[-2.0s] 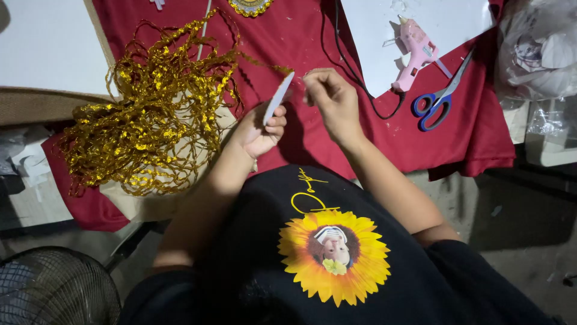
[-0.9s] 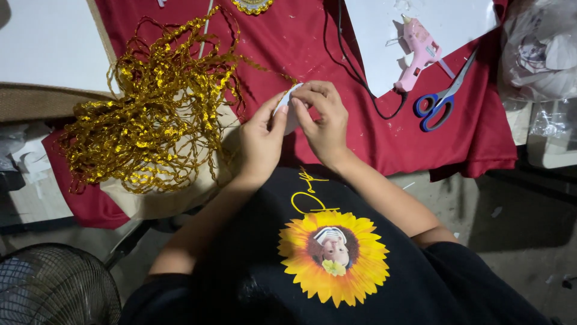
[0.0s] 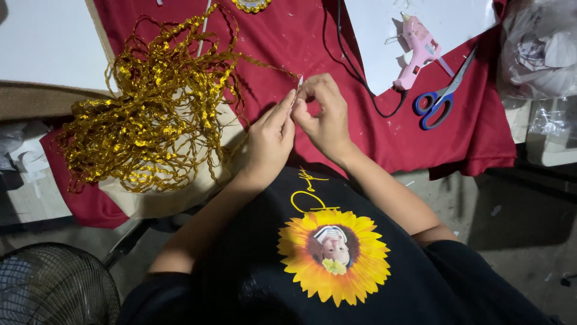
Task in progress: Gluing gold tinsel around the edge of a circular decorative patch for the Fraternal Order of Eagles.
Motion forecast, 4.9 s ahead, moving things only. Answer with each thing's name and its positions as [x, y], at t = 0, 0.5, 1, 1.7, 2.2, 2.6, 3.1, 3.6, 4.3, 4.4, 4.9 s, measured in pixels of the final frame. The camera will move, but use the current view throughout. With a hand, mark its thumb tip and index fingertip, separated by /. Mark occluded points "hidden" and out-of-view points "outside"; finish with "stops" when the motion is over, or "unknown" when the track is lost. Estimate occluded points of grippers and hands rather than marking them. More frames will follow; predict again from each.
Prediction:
round printed eagle patch: [297, 99] [298, 99] [298, 100] [298, 103] [299, 101] [297, 102] [290, 96] [318, 99] [294, 107] [290, 111] [288, 102]
left hand: [290, 114]/[292, 90] [289, 108]/[288, 89] [293, 110]/[291, 91] [275, 102]/[280, 92] [289, 108]/[291, 95] [284, 107]/[286, 96] [277, 103]/[278, 89] [273, 97]/[278, 95] [277, 95]/[273, 85] [275, 88]/[269, 77] [283, 71]/[282, 63]
right hand: [300, 101]/[304, 97] [304, 102]/[309, 112] [298, 100]/[299, 92] [312, 116]/[313, 122] [300, 100]/[304, 90] [297, 94]/[305, 89] [308, 99]/[311, 88] [327, 97]/[334, 75] [315, 100]/[324, 77] [310, 102]/[319, 83] [305, 111]/[318, 89]

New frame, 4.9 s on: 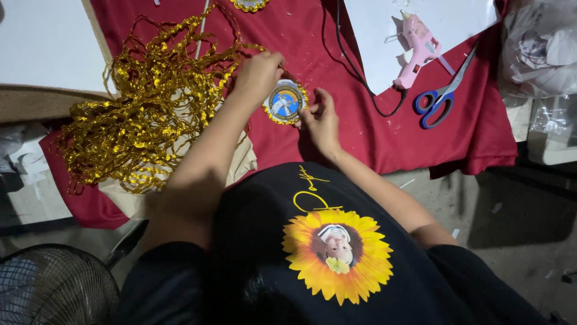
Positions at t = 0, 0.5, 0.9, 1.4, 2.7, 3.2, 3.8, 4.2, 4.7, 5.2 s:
round printed eagle patch: [286, 102] [282, 106] [285, 104] [285, 104] [302, 110] [302, 110] [302, 110] [302, 110] [278, 103] [278, 99]
tangled gold tinsel trim: [150, 115] [150, 112] [149, 115] [147, 116] [140, 119] [137, 118] [125, 114] stops
left hand: [281, 71]/[280, 63] [276, 96]/[273, 92] [293, 115]/[296, 106] [290, 103]/[290, 95] [110, 94]/[116, 72] [114, 131]/[73, 87] [241, 90]/[240, 78] [264, 110]/[258, 79] [280, 99]/[287, 84] [281, 109]/[287, 96]
right hand: [303, 111]/[316, 90] [296, 117]/[307, 96] [301, 125]/[316, 94] [297, 111]/[290, 80] [260, 77]/[252, 62] [293, 69]/[287, 46] [343, 93]/[340, 99] [336, 110]/[338, 108] [291, 102]/[301, 85] [353, 87]/[347, 88]

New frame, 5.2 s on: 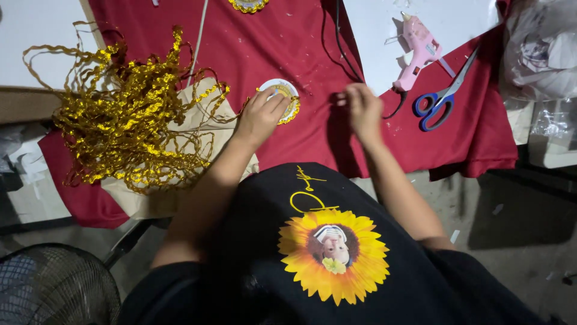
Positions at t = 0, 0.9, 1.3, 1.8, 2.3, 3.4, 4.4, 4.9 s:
pink hot glue gun: [420, 47] [436, 29] [432, 31] [424, 50] [427, 40] [320, 78] [318, 77] [317, 73]
left hand: [280, 110]/[286, 98] [282, 110]/[287, 98] [283, 108]/[285, 96] [283, 109]/[287, 98] [279, 111]/[284, 100] [277, 119]/[283, 109] stops
right hand: [351, 88]/[346, 89] [423, 48]/[447, 45] [434, 57]/[449, 39] [419, 64]/[431, 62] [421, 57]/[421, 46] [325, 89]/[326, 85] [324, 87]/[326, 84] [323, 83]/[325, 81]

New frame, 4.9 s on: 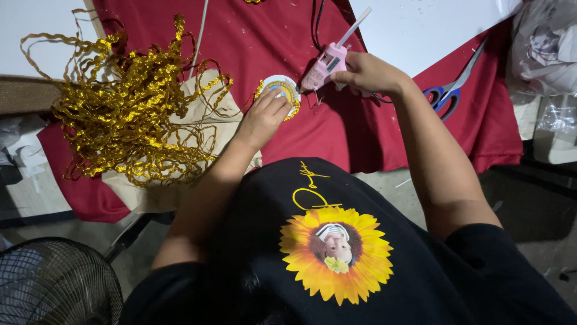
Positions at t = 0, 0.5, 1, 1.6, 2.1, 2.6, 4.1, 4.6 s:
pink hot glue gun: [328, 66] [327, 62] [326, 60] [324, 57] [432, 28] [440, 36] stops
left hand: [283, 113]/[290, 104] [282, 113]/[289, 104] [283, 113]/[289, 105] [282, 113]/[288, 105] [289, 107]/[290, 99] [287, 110]/[289, 102] [283, 89]/[278, 87] [278, 86]/[272, 88]
right hand: [332, 77]/[334, 74] [331, 73]/[339, 76] [331, 70]/[337, 73] [328, 69]/[330, 66] [434, 41]/[422, 42] [451, 50]/[454, 57] [300, 128]/[296, 112] [301, 121]/[302, 108]

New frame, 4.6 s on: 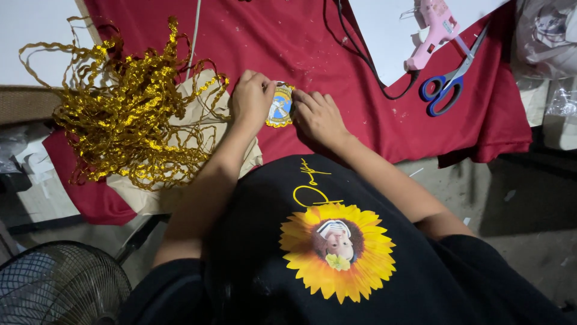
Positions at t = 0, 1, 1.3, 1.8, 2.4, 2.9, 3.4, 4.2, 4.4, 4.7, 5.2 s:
left hand: [273, 82]/[267, 85] [270, 74]/[261, 79] [270, 76]/[260, 80] [269, 76]/[259, 82] [270, 88]/[265, 89] [270, 83]/[262, 90] [268, 77]/[261, 81] [266, 79]/[259, 81] stops
right hand: [297, 117]/[298, 104] [295, 104]/[287, 81] [296, 103]/[287, 81] [294, 99]/[287, 80] [293, 100]/[285, 81] [297, 82]/[303, 86] [296, 86]/[298, 86] [283, 99]/[282, 91] [283, 98]/[282, 90] [286, 102]/[283, 95] [283, 110]/[280, 95]

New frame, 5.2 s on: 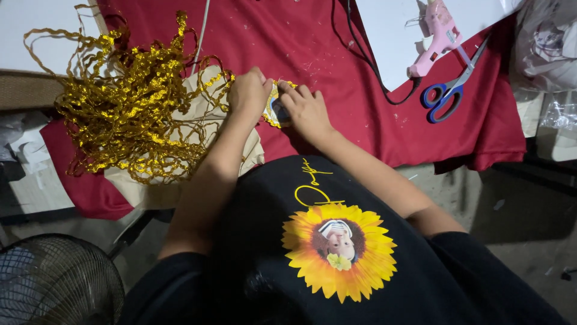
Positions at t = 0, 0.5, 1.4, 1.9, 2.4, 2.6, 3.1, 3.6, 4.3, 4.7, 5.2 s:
round printed eagle patch: [280, 104] [283, 105] [287, 105] [292, 111] [279, 111] [280, 113] [287, 118] stops
left hand: [271, 82]/[261, 81] [278, 83]/[264, 86] [279, 86]/[268, 88] [278, 96]/[272, 94] [265, 95]/[258, 89] [264, 95]/[257, 88] [269, 95]/[261, 89] [275, 96]/[268, 90] stops
right hand: [288, 113]/[286, 98] [305, 103]/[302, 94] [306, 111]/[307, 104] [351, 85]/[350, 89] [326, 80]/[327, 83] [312, 79]/[301, 74] [304, 88]/[298, 90] [304, 87]/[302, 96] [303, 91]/[302, 94] [311, 83]/[302, 92] [314, 81]/[308, 89]

